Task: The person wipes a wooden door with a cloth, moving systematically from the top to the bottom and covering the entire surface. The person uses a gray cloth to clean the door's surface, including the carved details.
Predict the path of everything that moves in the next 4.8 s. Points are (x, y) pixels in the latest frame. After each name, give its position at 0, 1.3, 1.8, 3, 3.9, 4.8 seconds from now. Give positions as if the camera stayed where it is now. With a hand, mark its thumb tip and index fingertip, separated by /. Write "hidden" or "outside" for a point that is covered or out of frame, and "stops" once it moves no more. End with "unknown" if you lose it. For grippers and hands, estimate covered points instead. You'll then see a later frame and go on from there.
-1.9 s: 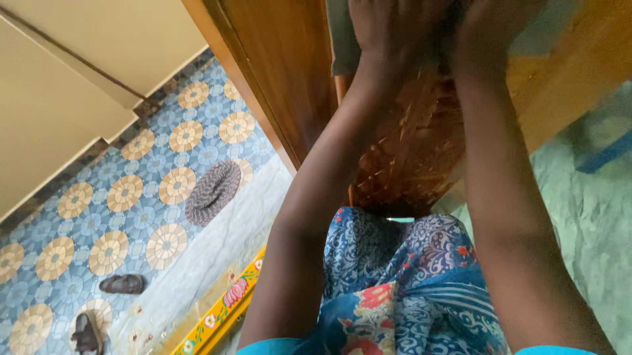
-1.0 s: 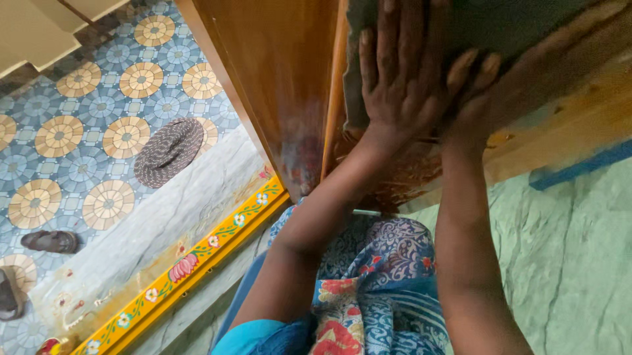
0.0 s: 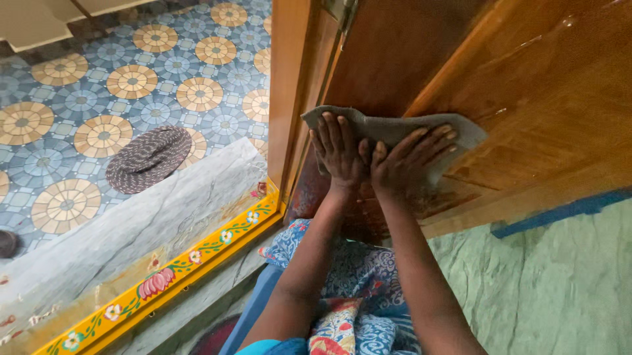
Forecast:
gray cloth: (390, 136) (475, 172) (422, 159) (478, 183) (462, 76) (630, 98)
left hand: (365, 139)/(340, 117) (474, 188)/(480, 165) (407, 168)/(405, 140) (482, 202)/(487, 173) (434, 153)/(419, 111) outside
right hand: (382, 140)/(427, 125) (479, 172)/(520, 173) (411, 167)/(444, 150) (509, 196)/(529, 189) (400, 71)/(442, 24) outside

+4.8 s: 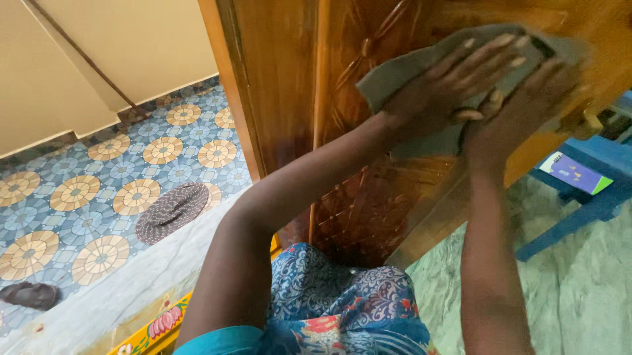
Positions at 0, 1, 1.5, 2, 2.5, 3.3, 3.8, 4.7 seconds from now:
gray cloth: (472, 91) (429, 90) (368, 44) (364, 56) (363, 108) (392, 105) (508, 46) (510, 46)
left hand: (485, 124)/(515, 60) (425, 103)/(461, 73) (331, 40)/outside (354, 65)/(344, 25) (352, 123)/(346, 94) (382, 114)/(386, 69) (521, 67)/(565, 17) (366, 25)/outside
right hand: (493, 93)/(548, 69) (433, 84)/(476, 37) (373, 16)/outside (369, 54)/(402, 12) (366, 119)/(393, 86) (400, 108)/(424, 69) (521, 67)/(595, 34) (469, 55)/(517, 3)

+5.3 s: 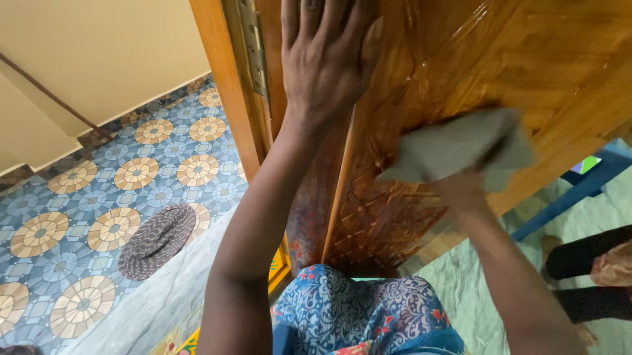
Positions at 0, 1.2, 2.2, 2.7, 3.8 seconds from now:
gray cloth: (459, 148) hidden outside outside (339, 154)
left hand: (374, 25)/outside (358, 14)/outside (309, 165)/(303, 142) (308, 164)/(304, 142) (328, 170)/(324, 146)
right hand: (414, 159)/(429, 145) (585, 77)/(614, 66) outside outside (323, 171)/(318, 140)

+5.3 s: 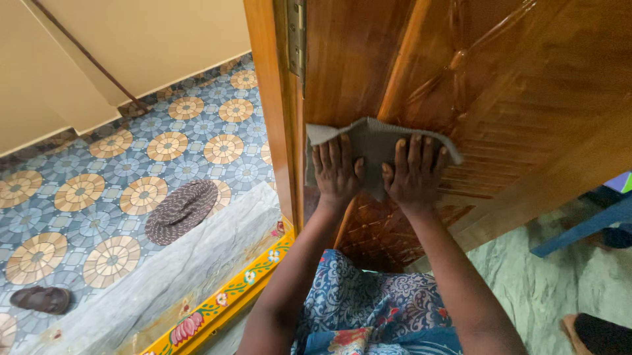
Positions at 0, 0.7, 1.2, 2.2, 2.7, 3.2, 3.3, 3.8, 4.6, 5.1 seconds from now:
gray cloth: (377, 153) (511, 62) (534, 40) (497, 128) (499, 180) (497, 106) (482, 79) (405, 63) (358, 175) (411, 176)
left hand: (363, 156)/(342, 131) (508, 27)/outside unknown
right hand: (384, 165)/(399, 138) (552, 40)/outside (573, 26)/outside (504, 139)/(551, 126) (502, 179)/(532, 174) (492, 116)/(528, 106) (484, 80)/(522, 67) (414, 46)/(452, 6) (358, 181)/(375, 161) (416, 177)/(443, 152)

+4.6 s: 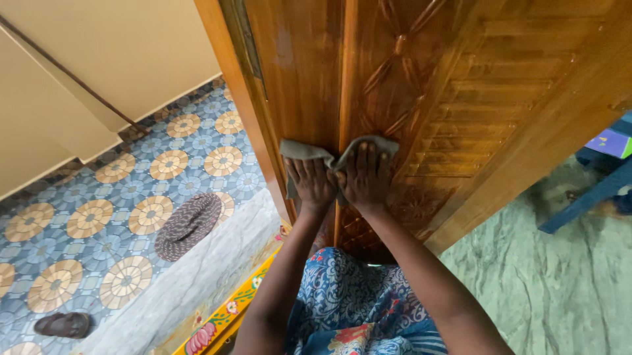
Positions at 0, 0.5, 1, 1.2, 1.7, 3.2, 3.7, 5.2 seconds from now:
gray cloth: (338, 168) (386, 162) (521, 4) outside (545, 67) (421, 86) (332, 113) (396, 132)
left hand: (332, 168)/(316, 152) (375, 158)/(352, 134) outside outside (588, 61)/(618, 0) (409, 87)/(405, 43) (318, 123)/(275, 98) (383, 129)/(360, 100)
right hand: (339, 174)/(353, 151) (392, 161)/(416, 133) (546, 9)/outside outside (565, 83)/(626, 58) (412, 111)/(431, 45) (323, 126)/(314, 88) (396, 133)/(415, 99)

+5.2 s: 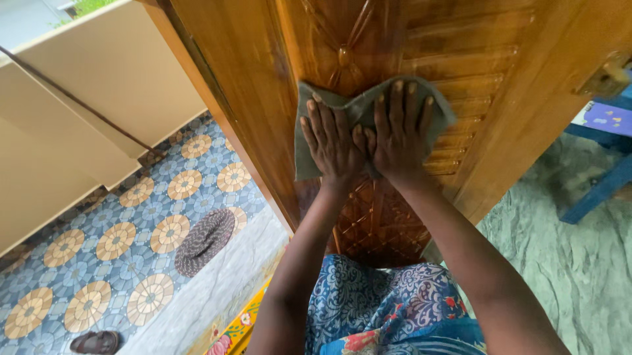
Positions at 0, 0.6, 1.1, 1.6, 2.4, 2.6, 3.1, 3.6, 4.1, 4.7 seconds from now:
gray cloth: (367, 126) (372, 174) (412, 185) (525, 64) (500, 137) (475, 174) (419, 140) (440, 61) (471, 78) (494, 118)
left hand: (356, 125)/(333, 101) (363, 176)/(347, 162) (396, 196)/(387, 175) (506, 75)/(493, 28) (479, 154)/(480, 123) (453, 184)/(457, 159) (401, 151)/(387, 124) (426, 48)/(387, 9) (464, 76)/(460, 36) (503, 118)/(526, 86)
right hand: (368, 127)/(381, 95) (369, 176)/(387, 155) (411, 184)/(430, 162) (519, 72)/(575, 17) (486, 149)/(528, 123) (458, 180)/(495, 160) (409, 142)/(433, 110) (436, 62)/(479, 23) (466, 89)/(528, 63) (480, 128)/(536, 121)

